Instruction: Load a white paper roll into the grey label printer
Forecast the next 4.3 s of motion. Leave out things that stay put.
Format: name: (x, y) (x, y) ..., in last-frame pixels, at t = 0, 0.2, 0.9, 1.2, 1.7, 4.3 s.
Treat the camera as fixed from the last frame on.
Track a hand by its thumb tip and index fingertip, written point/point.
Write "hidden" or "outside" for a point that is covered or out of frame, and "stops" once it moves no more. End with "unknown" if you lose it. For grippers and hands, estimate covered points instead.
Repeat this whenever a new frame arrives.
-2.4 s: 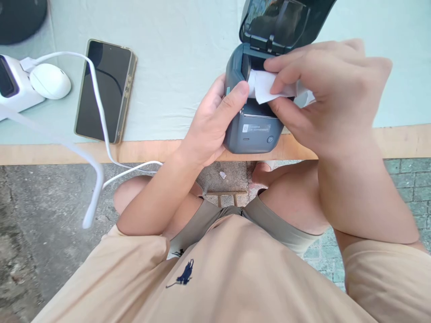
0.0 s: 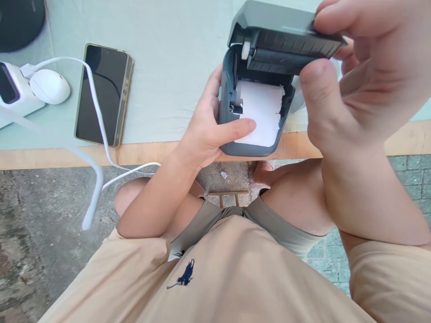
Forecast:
grey label printer: (257, 94) (255, 92) (255, 94) (256, 98) (257, 99) (241, 86)
thin white paper roll with wide black core: (259, 100) (257, 113) (258, 129) (253, 138) (255, 135) hidden
left hand: (257, 123)/(248, 69) (258, 119)/(246, 68) (256, 112)/(243, 62) (255, 100)/(253, 78) (219, 65)/(263, 73) (199, 58)/(242, 60)
right hand: (315, 69)/(321, 16) (290, 104)/(283, 72) (285, 108)/(281, 74) (276, 121)/(276, 79) (294, 101)/(288, 73) (313, 83)/(340, 25)

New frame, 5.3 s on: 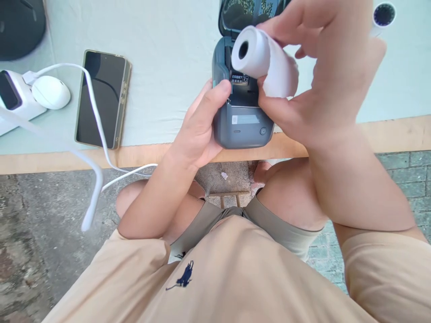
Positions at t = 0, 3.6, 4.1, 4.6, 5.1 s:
grey label printer: (242, 97) (238, 89) (239, 89) (244, 92) (247, 90)
thick white paper roll with narrow core: hidden (232, 135) (234, 133) (242, 136) (246, 131)
left hand: (228, 76)/(256, 77) (226, 84)/(250, 62) (228, 79)/(249, 52) (235, 82)/(253, 65) (239, 84)/(248, 63)

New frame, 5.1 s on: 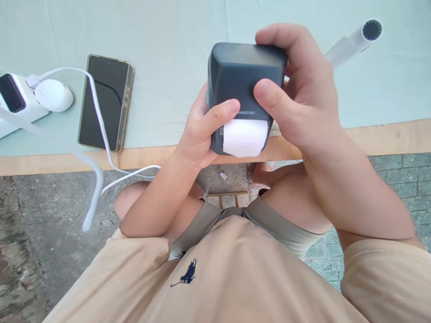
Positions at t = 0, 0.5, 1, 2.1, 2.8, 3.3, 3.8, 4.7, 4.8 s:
thin white paper roll with wide black core: (354, 43) (354, 43) (354, 43) (354, 43) (354, 43) (318, 58) (268, 78) (251, 103) (252, 102)
thick white paper roll with narrow core: (244, 137) (240, 136) (253, 108) hidden (291, 78) stops
left hand: (238, 95)/(246, 75) (210, 78)/(247, 80) (225, 83)/(247, 90) (224, 91)/(233, 87) (220, 86)/(233, 87) (222, 84)/(234, 86) (233, 94)/(238, 86) (249, 117)/(234, 84) (251, 119)/(236, 83)
right hand: (259, 89)/(257, 46) (257, 127)/(257, 50) (299, 66)/(286, 60) unknown

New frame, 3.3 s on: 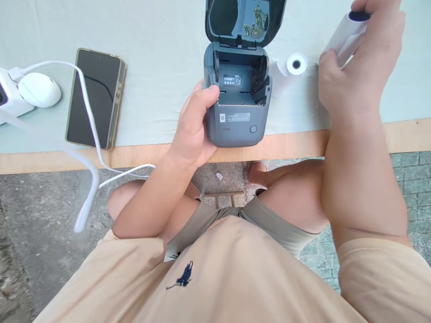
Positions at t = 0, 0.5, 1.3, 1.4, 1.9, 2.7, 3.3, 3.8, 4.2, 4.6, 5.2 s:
grey label printer: (237, 92) (238, 97) (242, 95) (242, 95) (245, 87) (240, 96) (245, 94) (246, 95) (242, 95) (245, 104) (241, 95)
thin white paper roll with wide black core: (307, 54) (260, 71) (246, 99) (246, 97) (247, 101) (240, 129) (247, 126) (243, 127) (247, 90) (254, 104) (374, 26)
left hand: (217, 80)/(229, 83) (228, 91)/(233, 82) (244, 114)/(229, 80) (246, 116)/(230, 80) (243, 120)/(230, 78) (231, 87)/(233, 74) (208, 73)/(242, 76) (208, 71)/(246, 75) (219, 75)/(244, 78) (232, 91)/(246, 78) (209, 70)/(240, 81)

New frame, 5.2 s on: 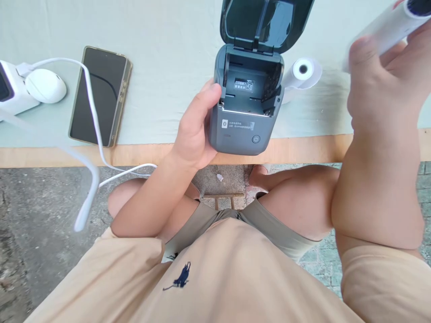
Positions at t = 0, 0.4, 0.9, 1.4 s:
thin white paper roll with wide black core: (385, 31) (343, 56) hidden hidden
thick white paper roll with narrow core: (299, 78) (299, 78) (292, 74) (281, 68)
left hand: (214, 70)/(245, 83) (216, 74)/(242, 85) (222, 77)/(246, 80) (231, 86)/(248, 75)
right hand: (349, 53)/(377, 14) (316, 82)/(341, 27) unknown

